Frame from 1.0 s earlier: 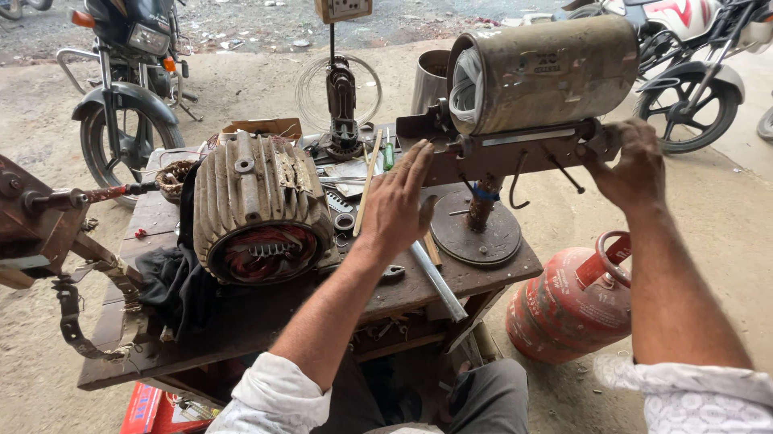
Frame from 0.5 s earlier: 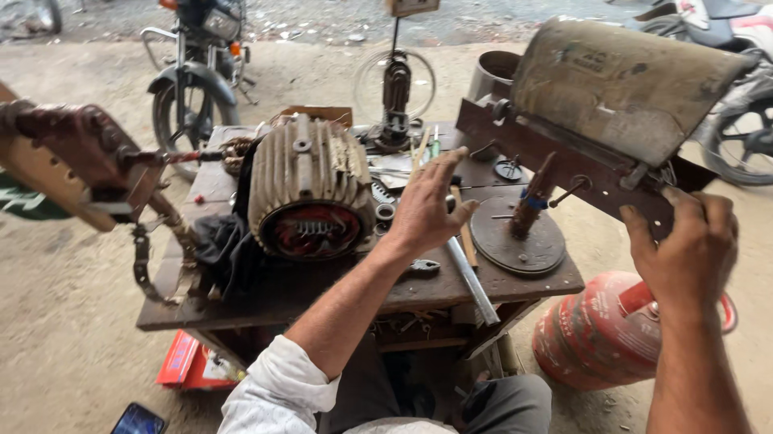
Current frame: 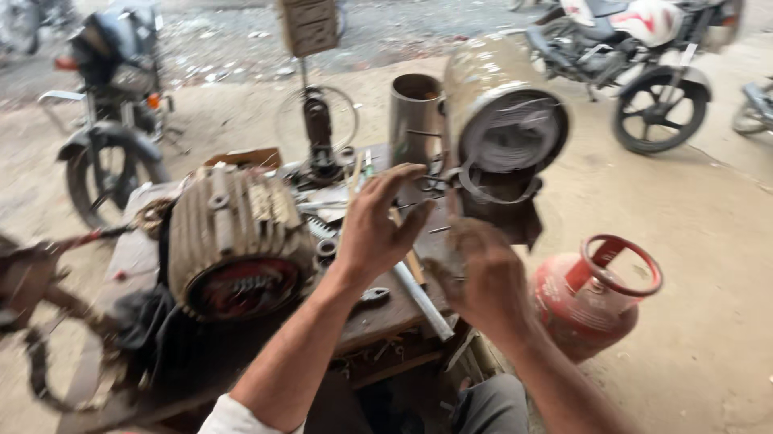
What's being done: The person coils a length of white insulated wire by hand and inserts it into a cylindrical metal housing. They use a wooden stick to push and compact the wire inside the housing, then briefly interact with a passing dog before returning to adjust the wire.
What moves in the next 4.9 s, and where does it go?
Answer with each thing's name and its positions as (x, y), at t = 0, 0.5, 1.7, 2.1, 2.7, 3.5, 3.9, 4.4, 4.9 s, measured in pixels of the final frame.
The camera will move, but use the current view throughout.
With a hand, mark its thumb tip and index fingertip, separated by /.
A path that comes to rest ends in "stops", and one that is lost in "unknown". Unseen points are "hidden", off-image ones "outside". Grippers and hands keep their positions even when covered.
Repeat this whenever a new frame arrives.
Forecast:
rusty swivel cradle stand: (493, 211) (490, 211) (459, 177) hidden hidden (484, 215) (484, 209) (483, 222) (483, 222)
left hand: (429, 207)/(420, 169) (465, 185)/(506, 137) (482, 181)/(485, 156) unknown
right hand: (430, 260)/(458, 228) (509, 176)/(520, 152) (399, 170)/(412, 163) (390, 167)/(400, 162) (414, 178)/(421, 176) (509, 194)/(510, 195) (507, 223)/(508, 199) (515, 294)/(520, 287) (417, 332)/(423, 324)

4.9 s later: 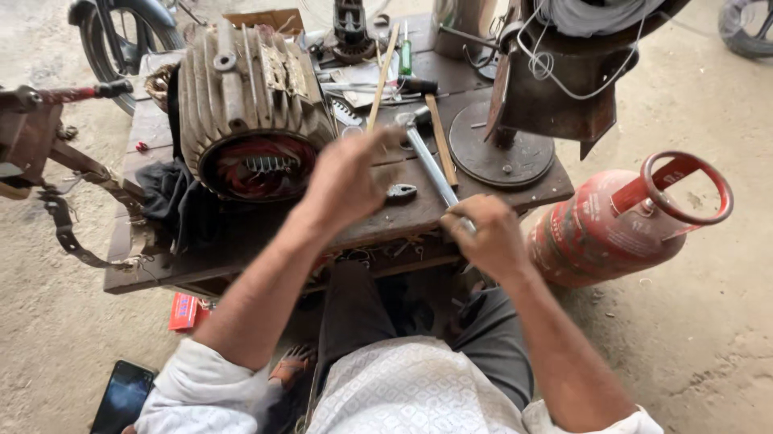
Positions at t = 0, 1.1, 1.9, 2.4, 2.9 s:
cylindrical metal housing with white wire inside: (594, 18) (594, 18) outside outside outside
rusty swivel cradle stand: (550, 102) (550, 102) (571, 66) (557, 69) (557, 69)
dark metal pliers: (394, 195) (453, 181) (702, 57) outside (711, 2)
left hand: (400, 160)/(402, 131) (451, 148)/(428, 70) (570, 122)/(528, 6) (545, 10)/outside (611, 23)/outside
right hand: (443, 220)/(451, 213) (430, 233)/(471, 187) (734, 105)/(747, 99) (769, 29)/outside (765, 39)/outside

